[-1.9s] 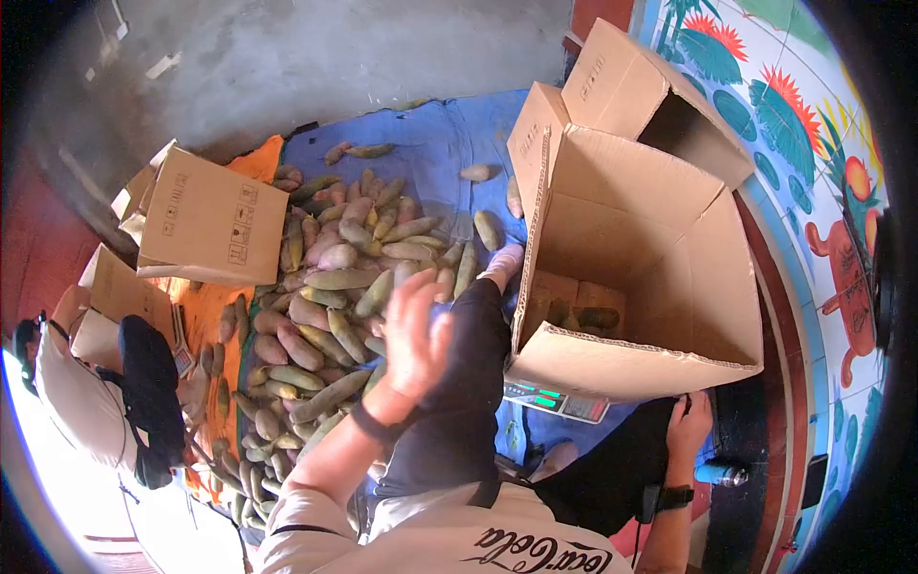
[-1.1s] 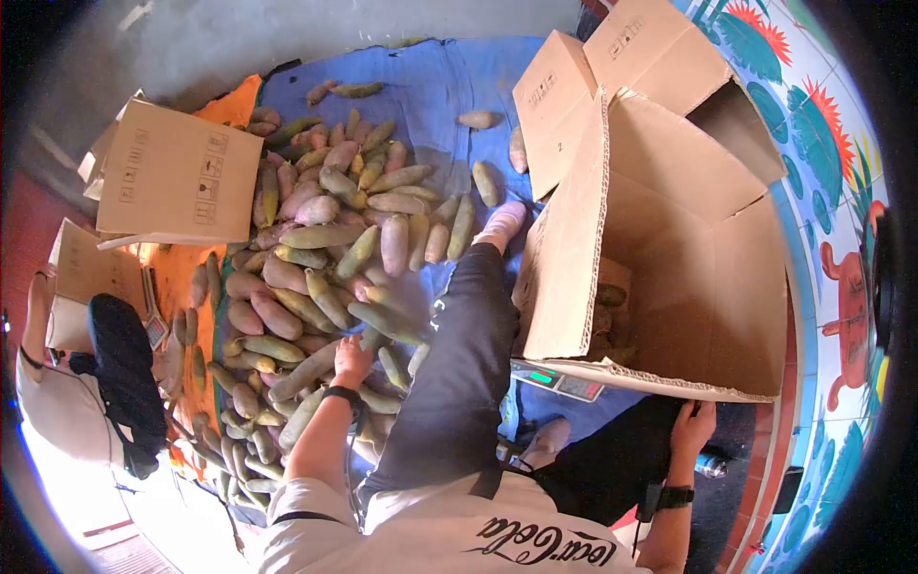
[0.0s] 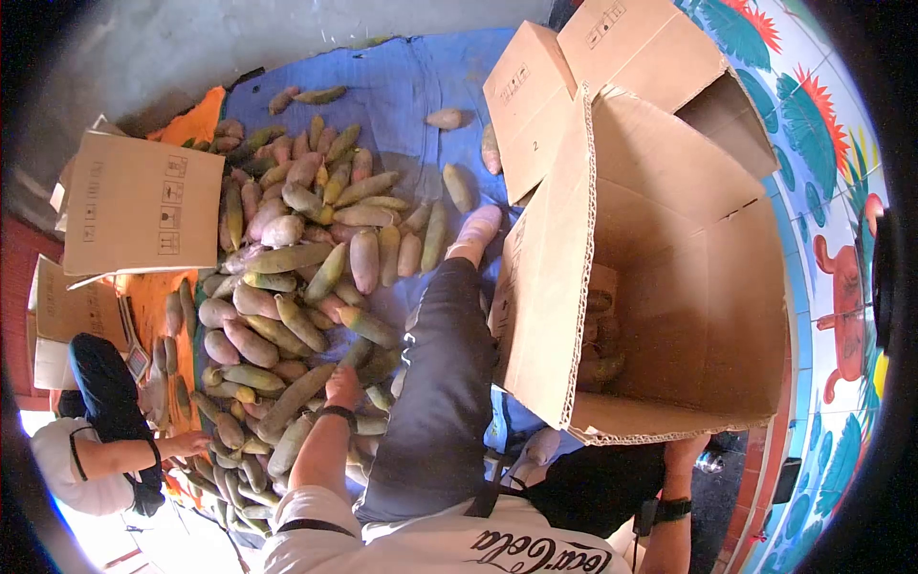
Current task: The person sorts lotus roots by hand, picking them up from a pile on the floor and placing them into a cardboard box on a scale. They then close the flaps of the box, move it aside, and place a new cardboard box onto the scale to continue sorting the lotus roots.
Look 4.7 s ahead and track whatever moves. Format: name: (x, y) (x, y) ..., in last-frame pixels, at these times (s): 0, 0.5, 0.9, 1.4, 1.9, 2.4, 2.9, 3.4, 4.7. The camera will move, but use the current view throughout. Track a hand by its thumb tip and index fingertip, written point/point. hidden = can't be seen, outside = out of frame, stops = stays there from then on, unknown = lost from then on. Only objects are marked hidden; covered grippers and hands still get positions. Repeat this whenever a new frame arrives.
left hand: (357, 380)/(351, 367) (356, 399)/(336, 393) (347, 392)/(322, 391) (319, 382)/(296, 387) (319, 373)/(295, 375) (308, 364)/(293, 347) (350, 381)/(340, 362) (349, 406)/(339, 394) (337, 415)/(333, 407)

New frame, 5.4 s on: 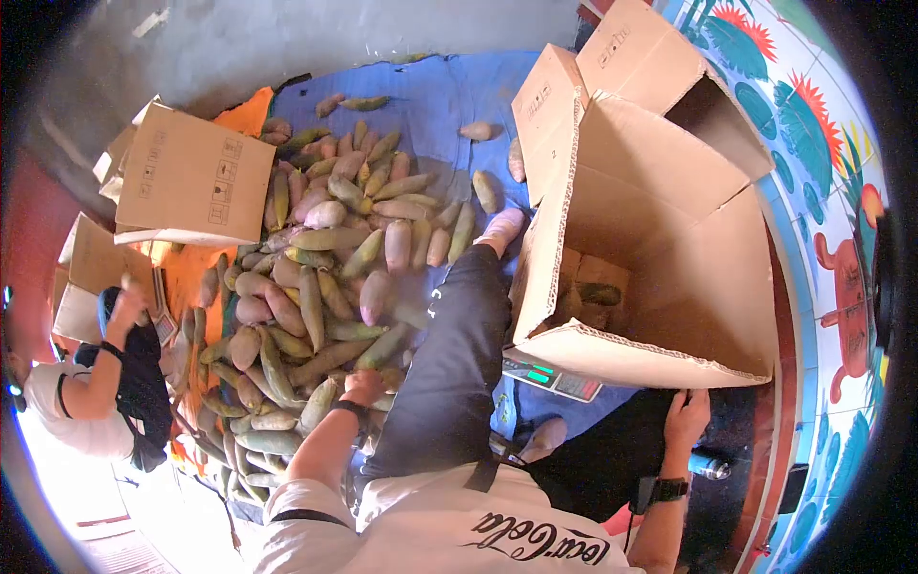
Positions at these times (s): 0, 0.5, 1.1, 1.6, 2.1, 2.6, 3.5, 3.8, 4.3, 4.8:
short yellow-green lotus root: (384, 380) (380, 315) (674, 262) (648, 327) hidden hidden hidden hidden hidden hidden
thick greenish lotus root: hidden hidden hidden hidden hidden hidden (345, 265) (493, 232) (566, 271) (598, 272)
left hand: (386, 385)/(377, 385) (367, 314)/(361, 321) (630, 226)/(615, 252) (519, 276)/(525, 267) (322, 361)/(316, 357) (337, 405)/(331, 389) (348, 300)/(321, 269) (511, 337)/(495, 300) (575, 338)/(594, 291) (382, 314)/(379, 300)

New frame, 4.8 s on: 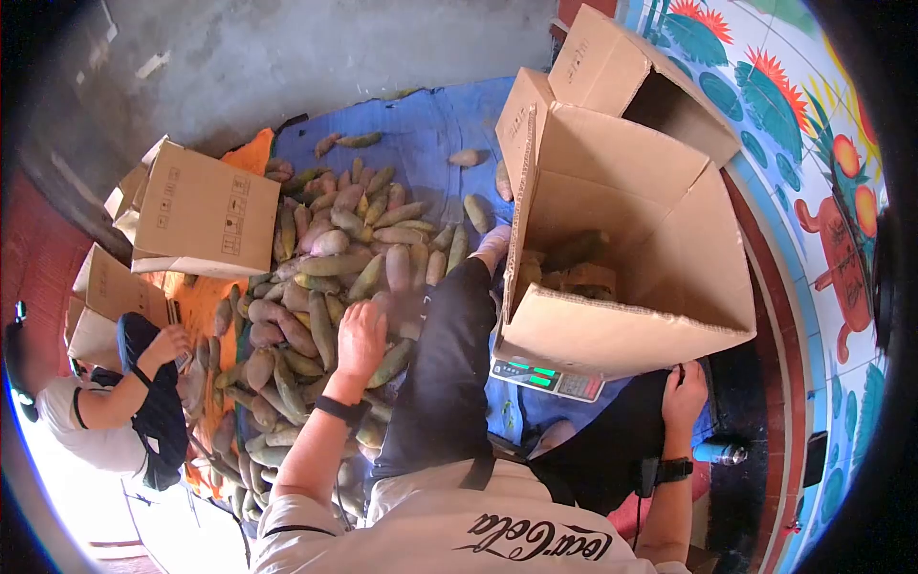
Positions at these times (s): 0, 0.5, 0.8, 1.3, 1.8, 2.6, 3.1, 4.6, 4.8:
left hand: (382, 317)/(379, 305) (352, 412)/(341, 401) (357, 422)/(343, 404) (358, 419)/(344, 403) (360, 419)/(343, 401) (336, 357)/(326, 357) (348, 343)/(346, 352) (324, 346)/(327, 350) (327, 390)/(321, 386)

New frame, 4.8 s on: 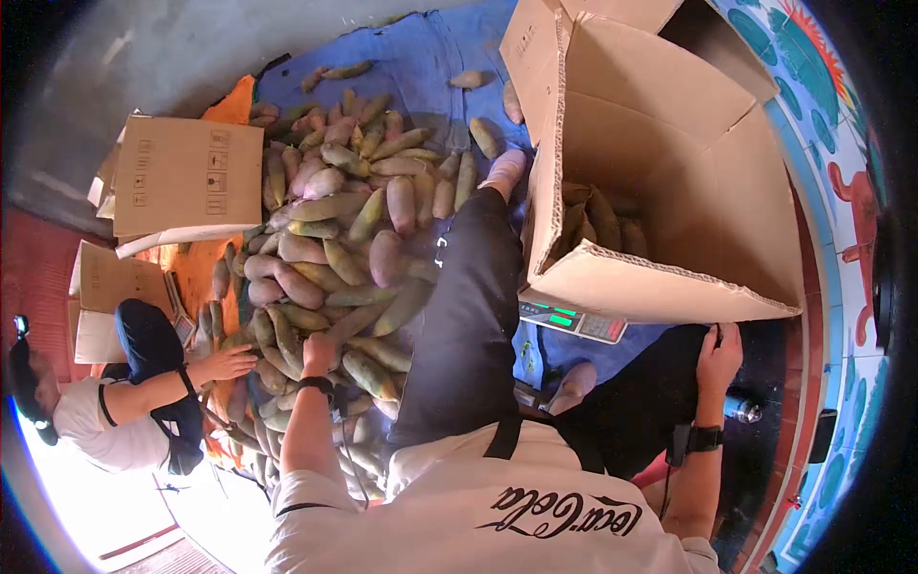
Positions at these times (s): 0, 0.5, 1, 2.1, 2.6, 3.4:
long olive-brown lotus root: (356, 321) (356, 321) (357, 334) (435, 66) (565, 151) (649, 232)
left hand: (334, 345)/(328, 341) (327, 346)/(320, 339) (348, 359)/(333, 357) (364, 169)/(368, 142) (363, 210)/(379, 204) (340, 326)/(339, 319)

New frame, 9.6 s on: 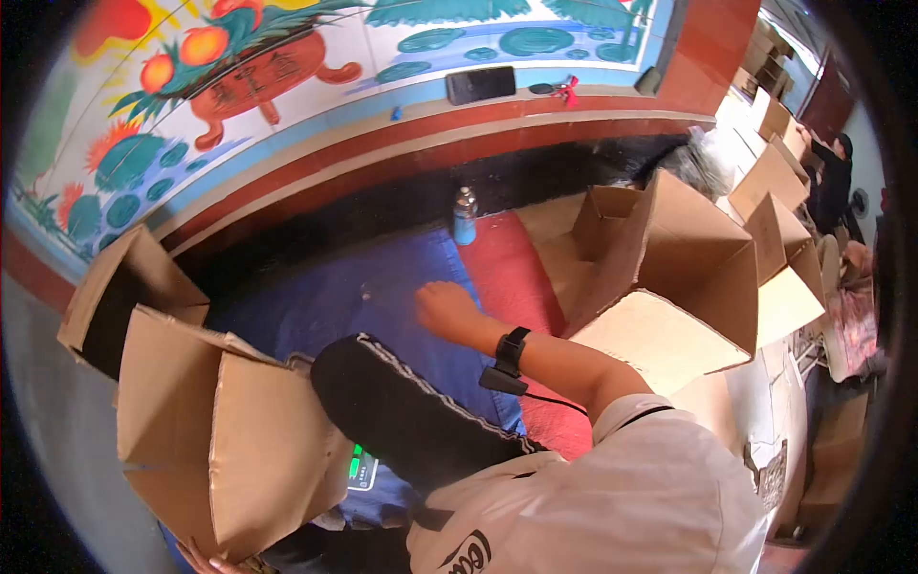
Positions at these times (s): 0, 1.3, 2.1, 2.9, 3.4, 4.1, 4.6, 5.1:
large open cardboard box with lotus roots: (229, 438) (229, 438) (229, 438) (229, 438) (229, 438) (229, 438) (229, 438) (236, 338)
empty cardboard box with printed symbols: (671, 287) hidden (702, 331) (708, 395) (746, 388) stops

